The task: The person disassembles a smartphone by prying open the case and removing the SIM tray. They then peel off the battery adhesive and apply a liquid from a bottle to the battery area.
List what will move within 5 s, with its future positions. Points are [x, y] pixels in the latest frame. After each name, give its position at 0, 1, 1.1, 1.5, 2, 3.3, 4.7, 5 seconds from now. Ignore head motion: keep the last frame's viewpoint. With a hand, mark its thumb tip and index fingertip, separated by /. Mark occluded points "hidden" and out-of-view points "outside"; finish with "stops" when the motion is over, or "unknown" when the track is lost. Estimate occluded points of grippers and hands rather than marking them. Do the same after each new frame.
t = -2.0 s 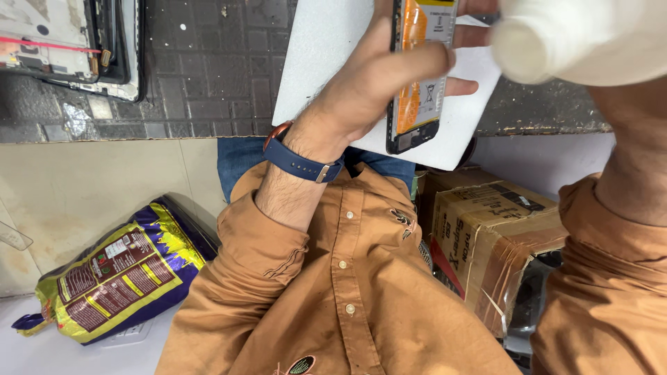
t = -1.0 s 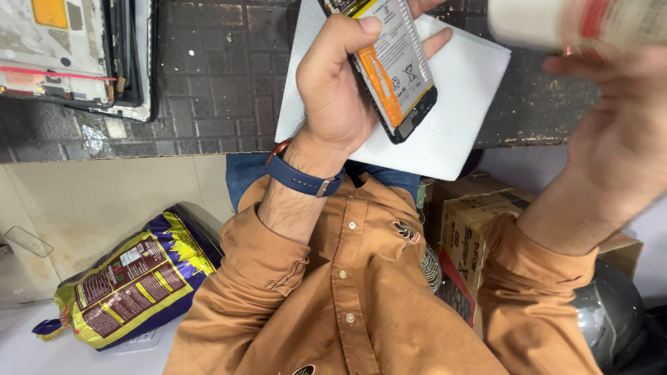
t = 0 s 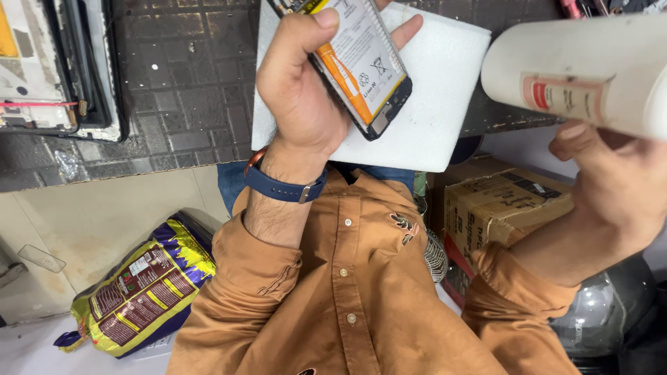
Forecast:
opened black smartphone: [341, 40] [328, 33] [330, 37] [338, 40] [336, 42] [331, 45] stops
white plastic bottle with red label: [578, 75] [575, 120] [577, 139] [588, 145] [595, 143] [511, 49] [580, 47] [606, 43]
left hand: [315, 25]/outside [304, 54]/outside [304, 59]/outside [309, 58]/outside [321, 62]/[363, 3] [338, 28]/[343, 56] [314, 39]/[333, 37] [303, 40]/[331, 31]
right hand: [564, 129]/[589, 85] [655, 144]/[563, 90] [648, 148]/[582, 93] [652, 145]/[572, 102] [635, 157]/[576, 96] [594, 73]/[567, 16] [615, 78]/[596, 35] [642, 65]/[606, 27]

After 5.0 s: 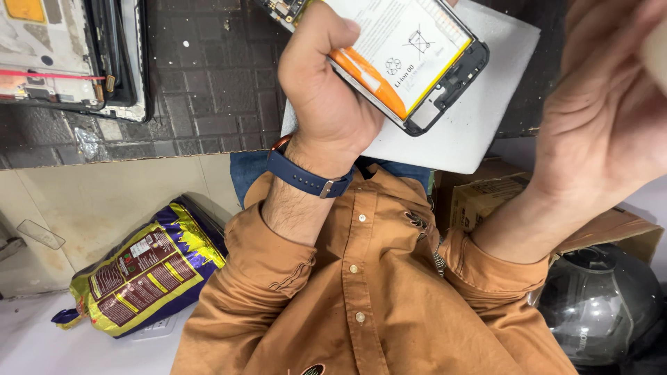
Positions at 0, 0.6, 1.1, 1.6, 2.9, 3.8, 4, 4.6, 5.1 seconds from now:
opened black smartphone: [375, 36] [371, 43] [363, 47] [363, 44] [353, 30] [353, 30] [356, 32] [396, 23] [395, 26]
phone battery with orange pull tab: [396, 50] [388, 58] [382, 62] [381, 59] [376, 42] [374, 45] [374, 45] [408, 34] [409, 39]
white plastic bottle with red label: [657, 52] [627, 28] [613, 65] [614, 61] [624, 33] stops
left hand: [344, 26]/[376, 18] [338, 46]/outside [333, 62]/[396, 12] [327, 42]/[393, 11] outside [236, 9]/outside [238, 5]/[388, 1] [367, 16]/outside outside
right hand: outside/[659, 35] outside/[644, 27] outside/[568, 80] [665, 97]/[574, 70] [359, 104]/[390, 82] [378, 125]/[393, 110] [367, 116]/[410, 95] [387, 104]/[412, 109] [411, 91]/[438, 118]

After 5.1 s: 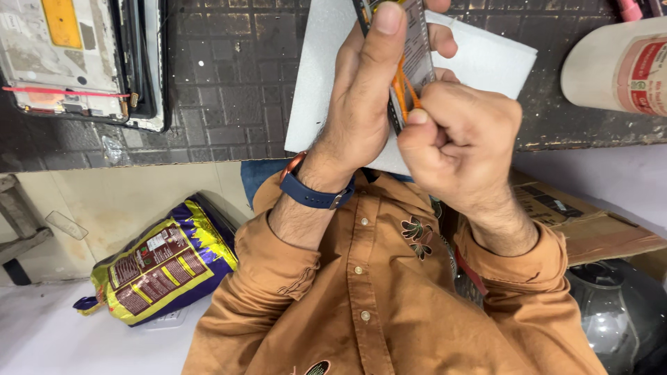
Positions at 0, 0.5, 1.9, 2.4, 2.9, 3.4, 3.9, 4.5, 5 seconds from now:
opened black smartphone: [401, 50] [401, 63] [388, 68] [400, 67] [403, 60] [397, 53] [378, 45] [358, 31] [362, 28]
phone battery with orange pull tab: [415, 60] [421, 62] [421, 72] [421, 74] [425, 73] [480, 35] [477, 14] [464, 1] [458, 4]
white plastic bottle with red label: [625, 67] [625, 67] [625, 67] [625, 67] [625, 67] [625, 67] [625, 67] [625, 67] outside
left hand: [374, 23]/[435, 15] [386, 26]/[436, 21] [395, 28]/[429, 32] [403, 40]/[429, 40] [406, 44]/[425, 34] [392, 40]/[430, 45] [380, 53]/[416, 27] [352, 45]/outside [349, 41]/outside
right hand: [417, 109]/[443, 136] [427, 107]/[454, 133] [446, 111]/[453, 136] [393, 134]/[441, 105] [423, 117]/[435, 67] [510, 70]/[504, 54] [506, 29]/[490, 26] [572, 93]/[630, 52] outside

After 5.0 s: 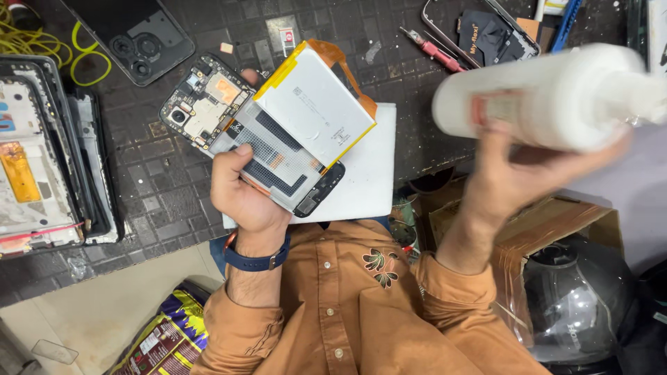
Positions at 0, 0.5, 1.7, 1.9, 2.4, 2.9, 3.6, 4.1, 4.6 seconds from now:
opened black smartphone: [253, 138] [251, 138] [283, 125] [267, 154] [295, 181] [308, 179] [316, 176] [308, 181] [210, 176]
phone battery with orange pull tab: [316, 105] [314, 108] [348, 91] [322, 120] [360, 159] [365, 170] [373, 172] [390, 168] [514, 120]
white plastic bottle with red label: [542, 101] hidden hidden hidden hidden outside outside outside hidden
white foam sheet: [310, 165] [310, 165] [320, 134] [322, 139] [342, 133] stops
left hand: [243, 151]/[242, 81] [241, 155]/[238, 81] [274, 136]/[276, 64] [262, 166]/[259, 107] [287, 190]/[293, 150] [302, 183]/[312, 157] [306, 172]/[320, 156] [289, 177]/[316, 116] [205, 195]/[184, 123]
right hand: [505, 125]/[618, 131] outside [349, 186]/[386, 111] [359, 180]/[385, 104] [395, 166]/[398, 117] [362, 157]/[357, 135] [377, 152]/[367, 127] [404, 141]/[385, 142] [511, 125]/[527, 121]

